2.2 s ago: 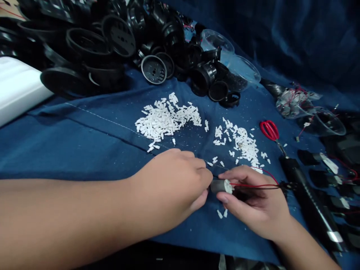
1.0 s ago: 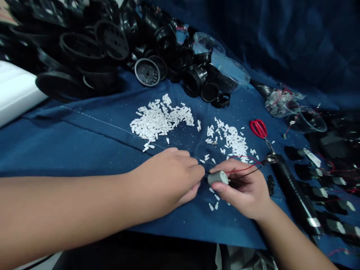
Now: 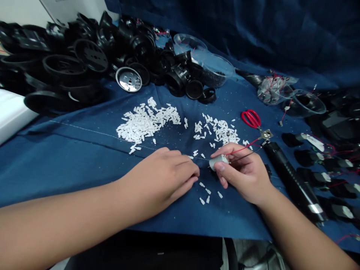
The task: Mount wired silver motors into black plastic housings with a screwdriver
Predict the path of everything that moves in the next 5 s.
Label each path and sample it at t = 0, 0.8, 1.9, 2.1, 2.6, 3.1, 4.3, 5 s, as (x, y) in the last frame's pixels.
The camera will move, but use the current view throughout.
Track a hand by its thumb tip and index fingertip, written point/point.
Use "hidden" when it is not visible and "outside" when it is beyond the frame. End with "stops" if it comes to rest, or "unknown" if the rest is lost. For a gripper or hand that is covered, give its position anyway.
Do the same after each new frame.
silver motor with red and black wires: (219, 162) (207, 177) (204, 175) (207, 178) (206, 183) hidden (233, 130) (245, 133)
left hand: (197, 179)/(197, 179) (196, 180)/(190, 186) (190, 176)/(190, 177) (197, 194)/(203, 189) (205, 210)/(196, 199) (202, 197)/(198, 193) (179, 82)/(168, 70) (202, 137)/(210, 100)
right hand: (213, 165)/(213, 160) (200, 186)/(202, 173) (195, 182)/(205, 177) (200, 184)/(209, 182) (200, 183)/(201, 183) (192, 187)/(196, 183) (247, 124)/(231, 124) (259, 134)/(244, 125)

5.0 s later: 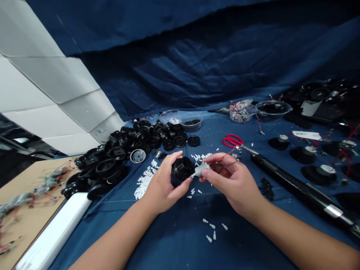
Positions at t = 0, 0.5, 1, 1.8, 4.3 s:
round black plastic housing: (182, 170) (188, 171) (192, 178) (192, 178) hidden
left hand: (188, 179)/(183, 154) (196, 187)/(190, 156) (197, 193)/(194, 164) (196, 193)/(193, 163) unknown
right hand: (203, 171)/(205, 163) (202, 173)/(205, 164) (200, 182)/(202, 172) (204, 178)/(203, 167) (248, 145)/(244, 137)

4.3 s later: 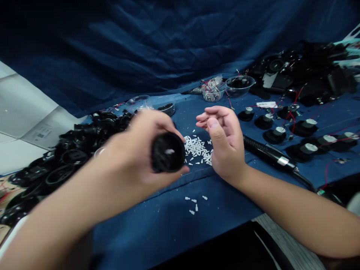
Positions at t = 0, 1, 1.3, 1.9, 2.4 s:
black electric screwdriver: (269, 154) (272, 153) (267, 150) (332, 172) (329, 174)
right hand: (210, 120)/(207, 113) (286, 175)/(274, 172) (291, 167)/(273, 162) (332, 160)/(333, 151) (329, 161)/(332, 157)

